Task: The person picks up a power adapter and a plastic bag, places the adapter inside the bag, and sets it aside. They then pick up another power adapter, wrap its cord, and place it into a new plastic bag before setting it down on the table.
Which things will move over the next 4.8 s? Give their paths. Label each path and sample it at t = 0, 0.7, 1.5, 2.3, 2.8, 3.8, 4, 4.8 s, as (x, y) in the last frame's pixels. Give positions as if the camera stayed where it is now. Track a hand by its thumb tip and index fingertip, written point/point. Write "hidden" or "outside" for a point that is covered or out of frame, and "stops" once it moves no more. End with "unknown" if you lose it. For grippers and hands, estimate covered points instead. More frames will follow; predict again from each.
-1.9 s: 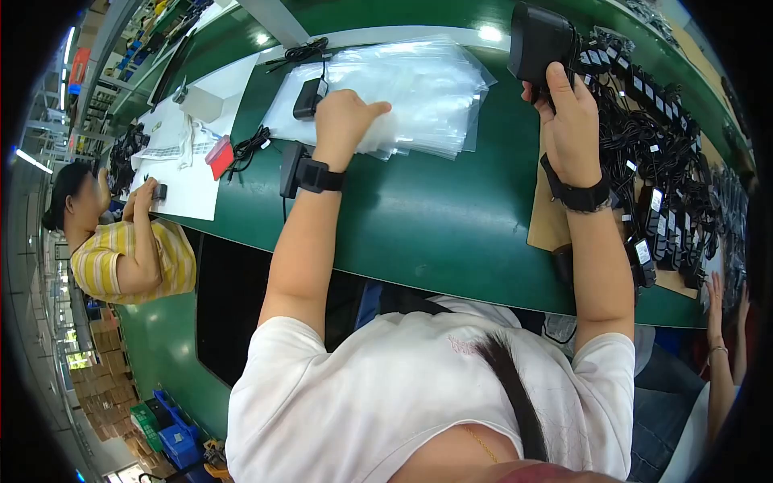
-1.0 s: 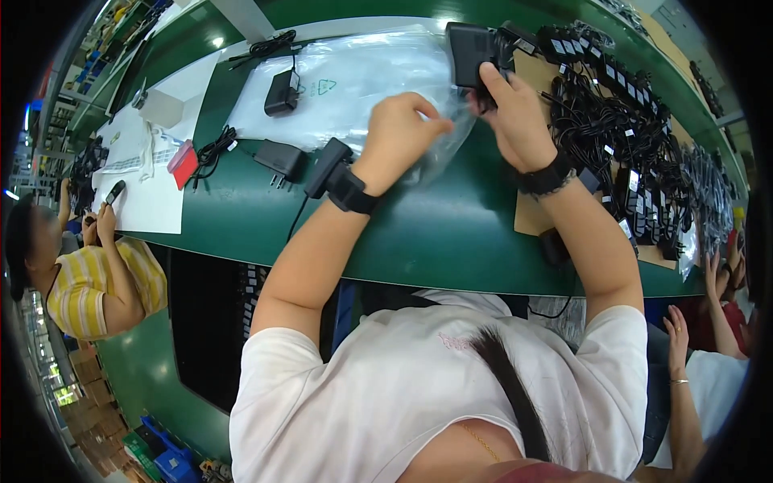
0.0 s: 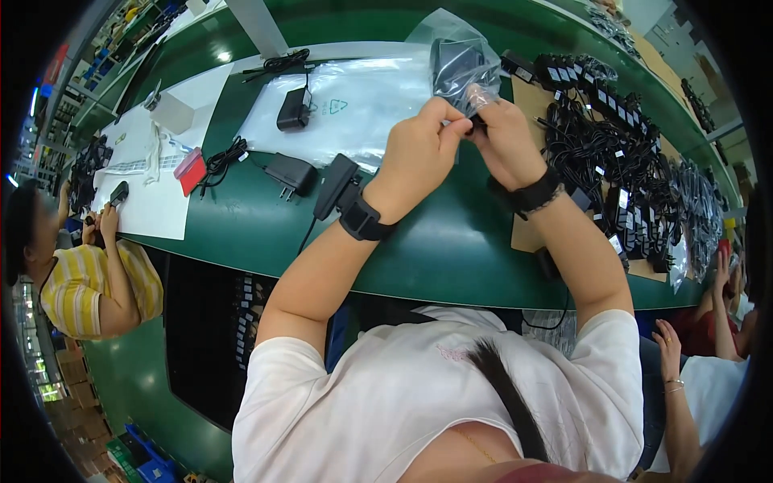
black power adapter with cord: (460, 72) (454, 86) (396, 93) (410, 100) (443, 118) (413, 111) (396, 104) (469, 23)
clear plastic bag: (457, 58) (459, 86) (425, 94) (449, 68) (455, 92) (409, 104) (393, 98) (469, 21)
left hand: (464, 125)/(456, 123) (424, 49)/(377, 17) (412, 93)/(413, 86) (431, 101)/(422, 81) (426, 102)/(431, 103) (378, 92)/(365, 102) (345, 81)/(330, 78) (337, 79)/(333, 73)
right hand: (465, 93)/(455, 108) (462, 99)/(456, 103) (472, 92)/(472, 62) (462, 80)/(436, 79) (466, 86)/(446, 92) (435, 68)/(403, 77) (416, 67)/(393, 74) (518, 77)/(502, 42)

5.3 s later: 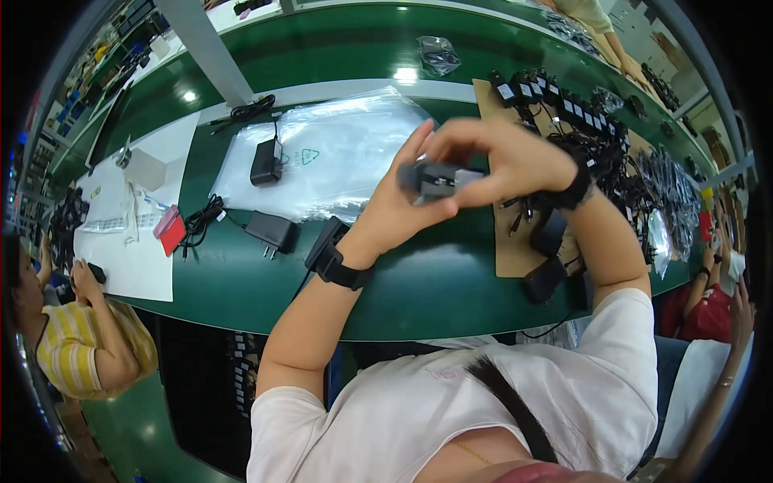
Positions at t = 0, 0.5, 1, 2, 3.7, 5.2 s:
black power adapter with cord: (435, 180) (305, 150) (376, 173) (403, 173) (417, 165) (392, 178)
left hand: (459, 202)/(428, 129) (241, 139)/(280, 106) (410, 147)/(403, 141) (425, 156)/(418, 150) (425, 163)/(416, 144) (415, 179)/(395, 144)
right hand: (467, 195)/(442, 158) (427, 197)/(421, 163) (455, 122)/(443, 112) (456, 136)/(433, 125) (440, 155)/(423, 153) (437, 150)/(411, 171)

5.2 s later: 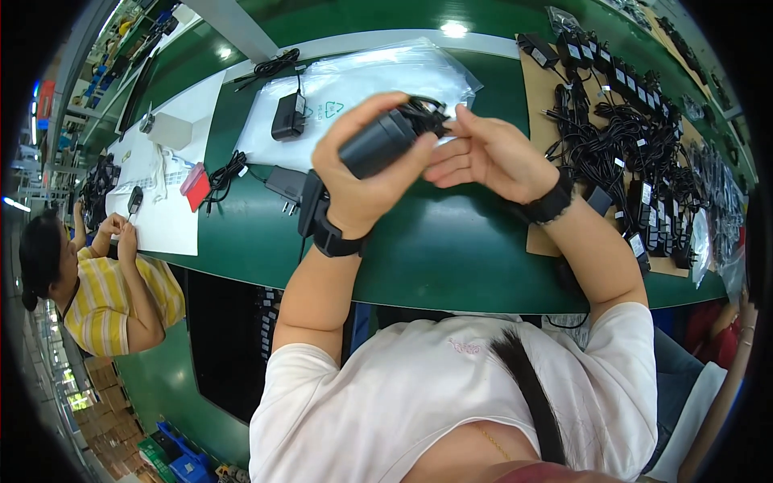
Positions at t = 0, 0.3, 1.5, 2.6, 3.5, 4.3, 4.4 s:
black power adapter with cord: (384, 140) (404, 128) (529, 38) (434, 94) (426, 116) (428, 74) (415, 71)
clear plastic bag: hidden hidden (384, 113) (417, 152) (404, 129) (418, 56) (420, 61)
left hand: (430, 138)/(406, 99) (433, 125)/(425, 109) (380, 140)/(364, 144) (440, 150)/(412, 156) (381, 107)/(377, 123) (465, 132)/(468, 118) (485, 141)/(486, 123)
right hand: (461, 106)/(433, 128) (476, 106)/(440, 109) (561, 46)/(557, 22) (464, 89)/(446, 68) (440, 128)/(441, 76) (444, 88)/(446, 60) (431, 92)/(451, 37)

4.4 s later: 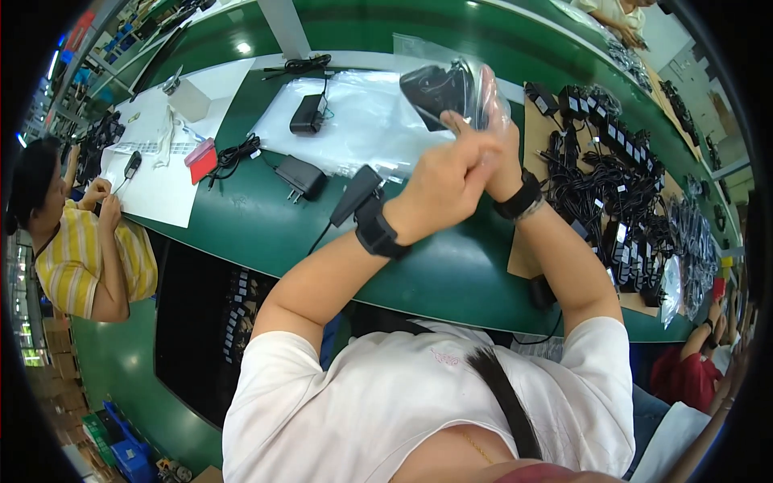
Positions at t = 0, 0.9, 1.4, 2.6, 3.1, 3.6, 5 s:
black power adapter with cord: (440, 94) (413, 115) (391, 107) (446, 137) (429, 145) (479, 48) (526, 63)
clear plastic bag: (447, 87) (438, 128) (437, 102) (452, 120) (431, 137) (480, 46) (526, 62)
black power adapter with cord: (540, 99) (540, 99) (540, 99) (540, 99) (540, 99) hidden (382, 76)
left hand: (488, 161)/(491, 145) (433, 120)/(438, 110) (419, 118)/(413, 100) (420, 111)/(427, 118) (382, 101)/(379, 116) (352, 87)/(364, 96) (380, 56)/(384, 44)
right hand: (449, 115)/(475, 73) (444, 132)/(448, 94) (483, 103)/(478, 98) (469, 106)/(447, 114) (435, 116)/(419, 110) (466, 58)/(470, 50) (523, 101)/(528, 76)

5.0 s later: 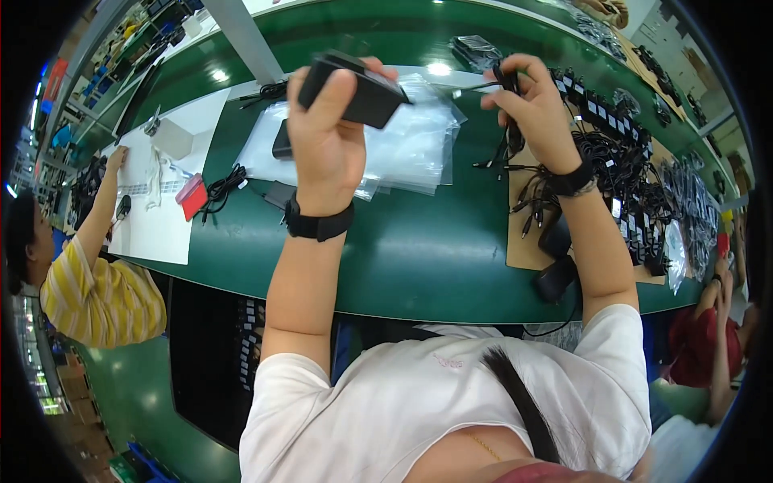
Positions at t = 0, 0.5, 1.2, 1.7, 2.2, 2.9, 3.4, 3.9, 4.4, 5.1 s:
black power adapter with cord: (353, 92) (432, 152) (374, 159) (415, 155) (499, 91) (490, 102) (499, 104) (506, 110) (495, 129) (436, 160)
clear plastic bag: hidden hidden hidden hidden (381, 141) (379, 137) (375, 136) (375, 142) (397, 156) (397, 161)
left hand: (343, 75)/(347, 61) (437, 140)/(429, 129) (421, 153)/(375, 129) (449, 152)/(420, 141) (371, 136)/(341, 123) (351, 140)/(342, 142) (309, 141)/(297, 121) (332, 152)/(323, 162) (414, 164)/(389, 169) (395, 145)/(398, 156)
right hand: (497, 94)/(497, 68) (452, 153)/(440, 109) (447, 148)/(429, 174) (449, 148)/(432, 129) (506, 101)/(494, 90) (505, 107)/(495, 96) (511, 109)/(501, 102) (520, 118)/(508, 110) (513, 131)/(494, 121) (452, 167)/(442, 124)

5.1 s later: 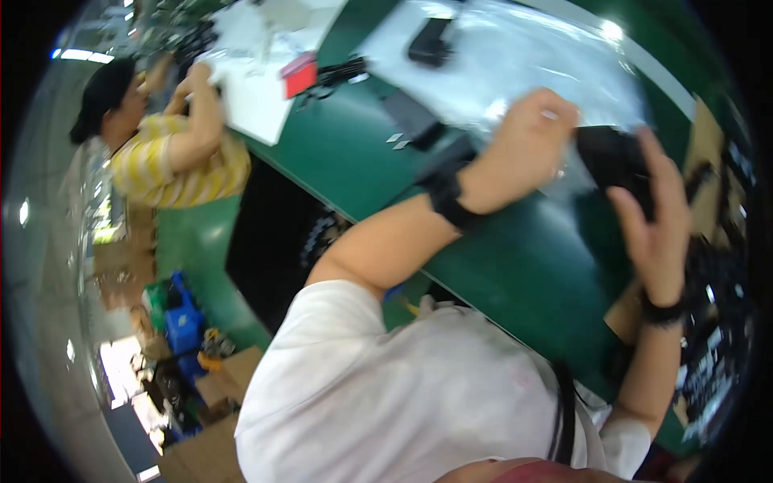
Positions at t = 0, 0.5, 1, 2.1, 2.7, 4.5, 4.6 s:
black power adapter with cord: (614, 163) (663, 132) (639, 208) (646, 106) (583, 91) (614, 146) (613, 151)
clear plastic bag: (574, 139) (614, 102) (637, 157) (644, 102) (610, 124) (624, 120) (627, 127)
left hand: (582, 122)/(579, 135) (622, 167)/(608, 152) (625, 114)/(610, 113) (660, 92)/(597, 1) (608, 112)/(618, 102) (602, 104)/(597, 103) (599, 104)/(591, 98)
right hand: (630, 191)/(647, 136) (680, 153)/(664, 122) (640, 242)/(668, 184) (657, 122)/(660, 78) (613, 123)/(625, 76) (647, 124)/(622, 117) (642, 131)/(621, 123)

